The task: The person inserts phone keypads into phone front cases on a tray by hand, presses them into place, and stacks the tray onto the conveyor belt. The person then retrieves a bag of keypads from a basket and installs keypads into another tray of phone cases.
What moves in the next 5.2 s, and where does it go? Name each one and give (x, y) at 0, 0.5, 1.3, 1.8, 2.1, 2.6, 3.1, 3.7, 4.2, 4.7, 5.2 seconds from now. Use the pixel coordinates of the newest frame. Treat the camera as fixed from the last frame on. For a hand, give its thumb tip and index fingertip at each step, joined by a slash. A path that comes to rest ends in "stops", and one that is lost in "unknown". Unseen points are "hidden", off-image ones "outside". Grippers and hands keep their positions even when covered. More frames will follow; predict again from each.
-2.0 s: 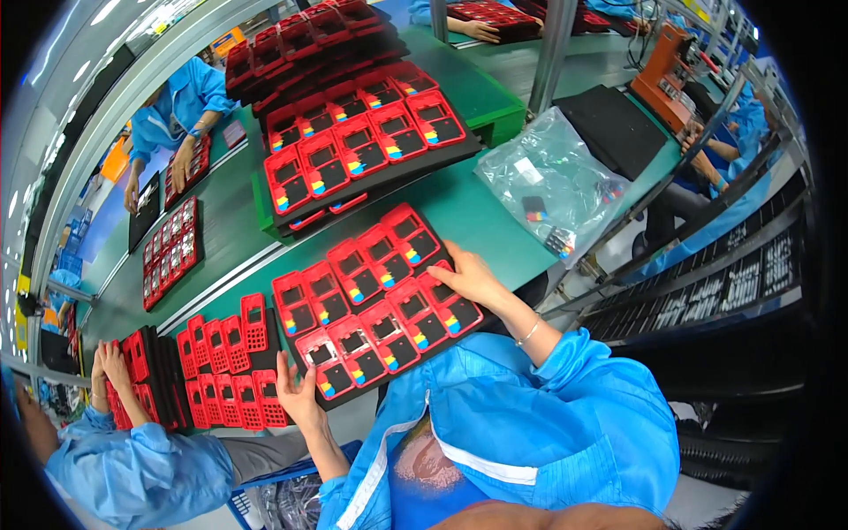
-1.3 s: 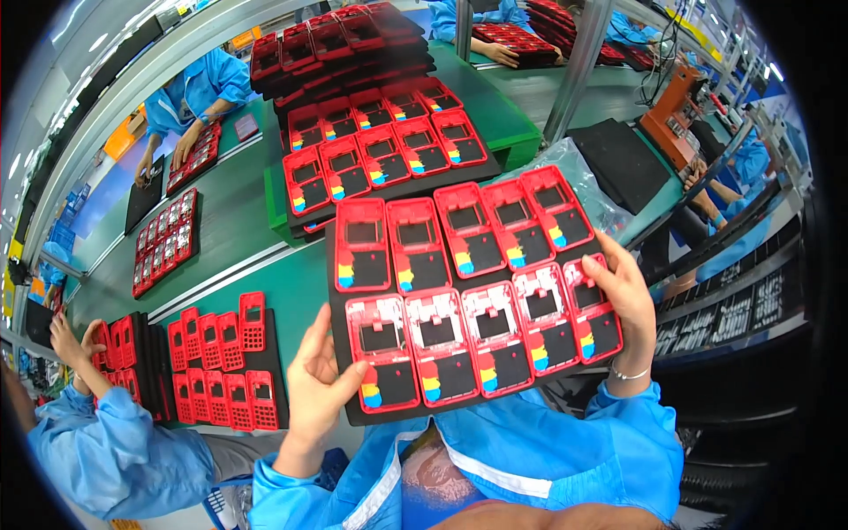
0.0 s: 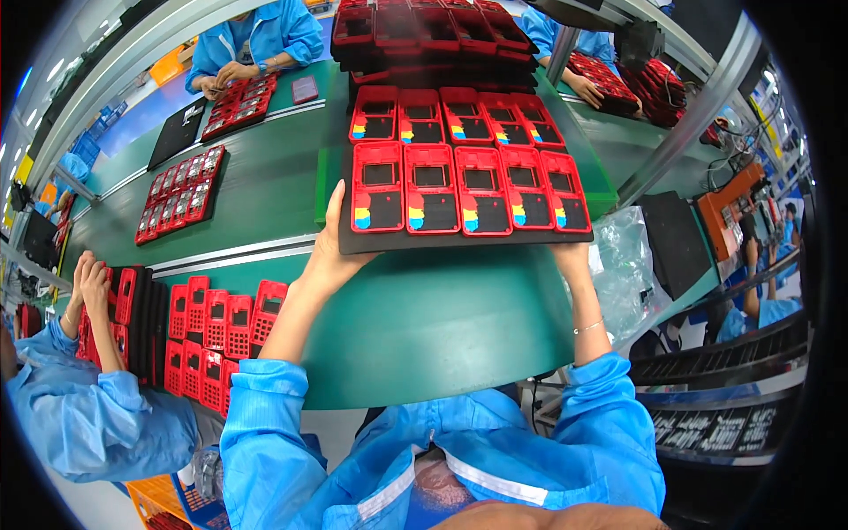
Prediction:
black tray of red phone cases: (219, 344) (219, 344) (246, 349) (295, 342) (383, 340) (422, 329) (436, 322) stops
clear plastic bag: (623, 272) (623, 272) (623, 272) (623, 272) (623, 272) (623, 272) (600, 277) (604, 274) (605, 271) (595, 268) (585, 279)
left hand: (381, 251)/(334, 178) (378, 223)/(349, 156) (181, 339)/(166, 329) (212, 339)/(193, 334) (297, 368)/(265, 340) (342, 371)/(319, 336) (486, 342)/(523, 327) (569, 308)/(582, 289) (597, 297)/(612, 294) (605, 317)/(609, 314) (590, 355)/(600, 345)
right hand: (541, 228)/(555, 203) (533, 209)/(549, 184) (345, 369)/(343, 340) (356, 373)/(363, 334) (475, 351)/(482, 317) (538, 323)/(545, 300) (616, 309)/(617, 297) (635, 288)/(658, 287) (625, 281)/(635, 271) (630, 269)/(631, 262) (624, 279)/(629, 264)

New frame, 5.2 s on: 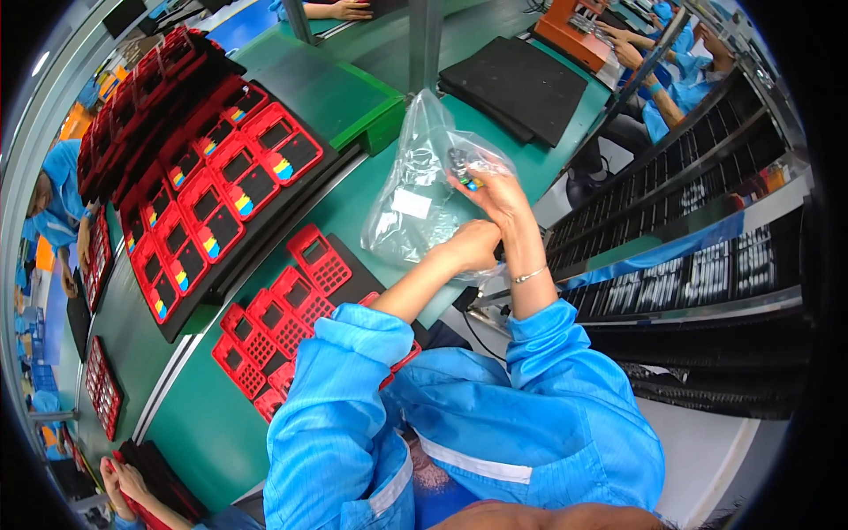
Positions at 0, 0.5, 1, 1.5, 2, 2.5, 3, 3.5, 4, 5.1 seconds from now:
bunch of black keypads: hidden (357, 266) (299, 385) (266, 411) (258, 430) (256, 431) (255, 429) (250, 429) (254, 429) (256, 424)
left hand: (491, 260)/(497, 241) (362, 265)/(362, 233) (269, 393)/(289, 356) (266, 417)/(260, 397) (256, 432)/(247, 417) (252, 435)/(243, 420) (251, 433)/(243, 418) (247, 439)/(239, 421) (249, 436)/(245, 417) (250, 429)/(247, 411)
right hand: (466, 167)/(465, 146) (431, 231)/(417, 194) (313, 389)/(280, 364) (289, 422)/(269, 405) (264, 389)/(239, 378) (263, 371)/(245, 362) (267, 373)/(246, 366) (263, 413)/(254, 401) (253, 345)/(228, 335) (279, 344)/(255, 342)

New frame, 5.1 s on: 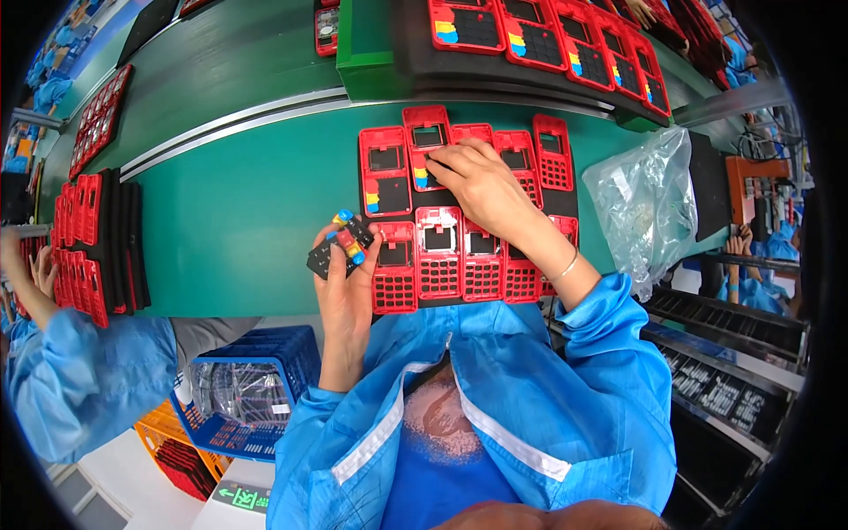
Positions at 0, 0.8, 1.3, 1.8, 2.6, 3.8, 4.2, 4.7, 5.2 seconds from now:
bunch of black keypads: (341, 245) (385, 245) (395, 233) (389, 243) (399, 243) (452, 265) (451, 266) (449, 264) (446, 260)
black keypad with colored keys: hidden hidden (418, 245) (447, 222) (488, 191) stops
left hand: (330, 247)/(335, 223) (374, 246)/(372, 209) (388, 255)/(375, 211) (378, 249)/(374, 217) (380, 243)/(383, 215) (458, 257)/(461, 231) (455, 258)/(456, 230) (455, 257)/(454, 229) (452, 255)/(450, 226)
right hand: (453, 184)/(433, 160) (410, 269)/(390, 228) (423, 263)/(429, 232) (503, 195)/(501, 177) (484, 189)/(482, 179) (534, 205)/(525, 190) (518, 192)/(512, 173) (486, 196)/(495, 181) (492, 184)/(500, 174)

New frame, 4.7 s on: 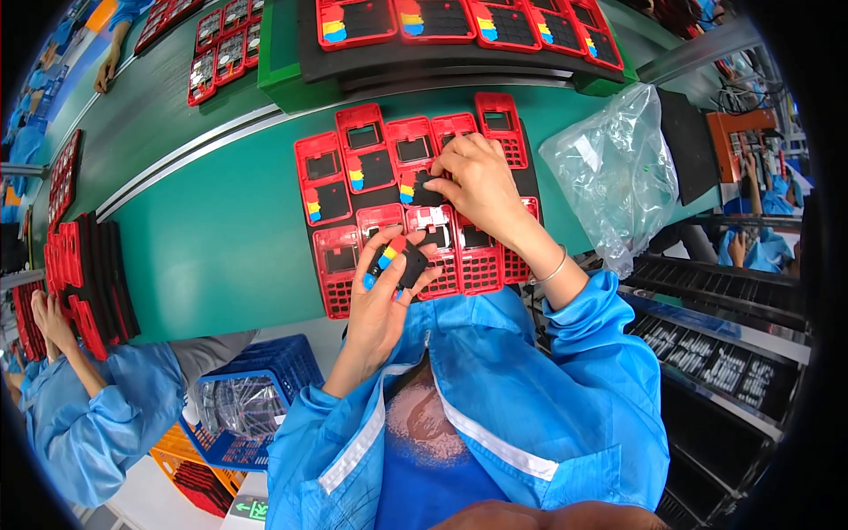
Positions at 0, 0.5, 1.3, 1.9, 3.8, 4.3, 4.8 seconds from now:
bunch of black keypads: (396, 264) (392, 260) (387, 257) (395, 264) (348, 332) hidden hidden
black keypad with colored keys: hidden hidden (410, 252) (505, 154) stops
left hand: (400, 256)/(398, 227) (396, 254)/(393, 225) (393, 253)/(382, 207) (404, 257)/(399, 220) (355, 328)/(338, 279) (331, 324)/(322, 300) (294, 326)/(301, 294)
right hand: (433, 187)/(440, 170) (436, 174)/(443, 163) (414, 252)/(410, 233) (516, 147)/(511, 134) (359, 316)/(345, 306) (351, 291)/(342, 282) (361, 289)/(344, 273)

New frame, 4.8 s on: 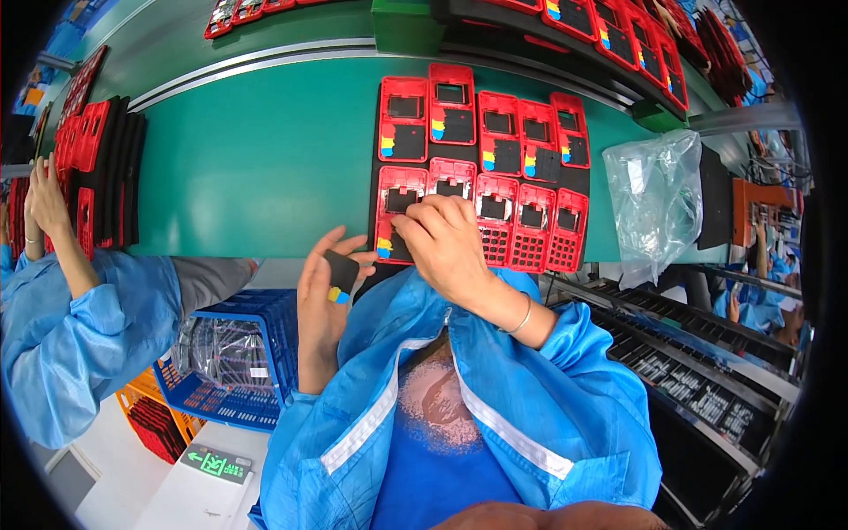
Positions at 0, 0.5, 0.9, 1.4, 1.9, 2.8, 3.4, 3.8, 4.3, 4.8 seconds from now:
clear plastic bag: (655, 203) (655, 203) (655, 203) (655, 203) (655, 203) (655, 203) (655, 203) (655, 203) (655, 203) (654, 183)
black keypad with colored keys: (339, 276) (399, 264) (441, 240) (439, 236) (445, 230) hidden hidden hidden hidden hidden
left hand: (330, 259)/(344, 229) (379, 280)/(362, 209) (394, 262)/(403, 230) (389, 263)/(405, 238) (436, 270)/(450, 233) (529, 218)/(539, 174) (545, 203)/(544, 159) (550, 209)/(546, 154) (532, 192)/(509, 139) (495, 174)/(489, 139)
right hand: (410, 238)/(398, 217) (410, 260)/(403, 228) (456, 243)/(454, 225) (459, 248)/(453, 228) (549, 183)/(548, 164) (552, 173)/(546, 160) (563, 165)/(566, 144) (555, 173)/(558, 145) (549, 181)/(545, 150) (602, 208)/(636, 172)

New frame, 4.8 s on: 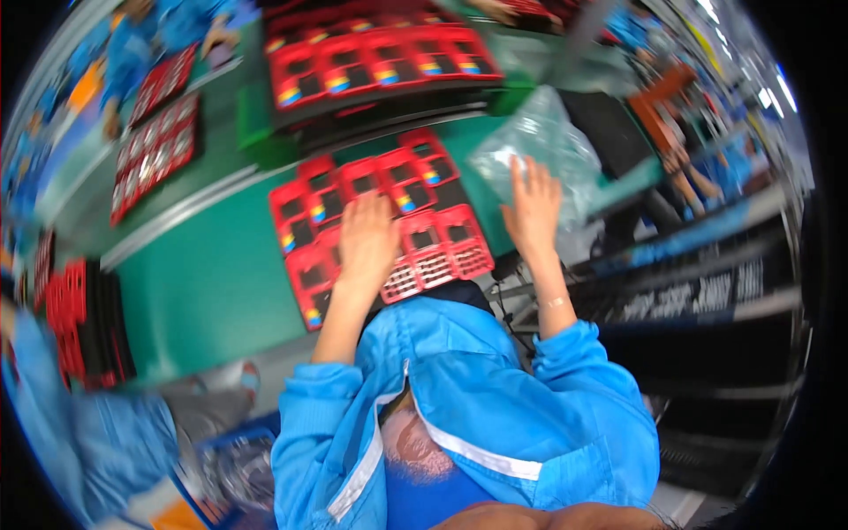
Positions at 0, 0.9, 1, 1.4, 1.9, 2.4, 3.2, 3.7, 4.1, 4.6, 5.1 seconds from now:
clear plastic bag: (541, 156) (644, 477) (655, 529) outside outside outside outside outside outside hidden hidden
full clear bag of keypads: hidden outside outside outside outside outside outside outside outside outside (540, 345)
left hand: (398, 223)/(382, 197) (379, 194)/(375, 175) (381, 196)/(376, 175) (383, 200)/(377, 176) (376, 194)/(367, 171) (374, 189)/(369, 169) (376, 190)/(361, 162) (375, 198)/(365, 170) (377, 193)/(367, 166) (534, 431)/(561, 410) (568, 363)/(592, 326)
right hand: (508, 205)/(516, 157) (656, 529)/(668, 511) outside outside outside outside (496, 516)/(497, 514) outside outside outside (600, 313)/(593, 302)

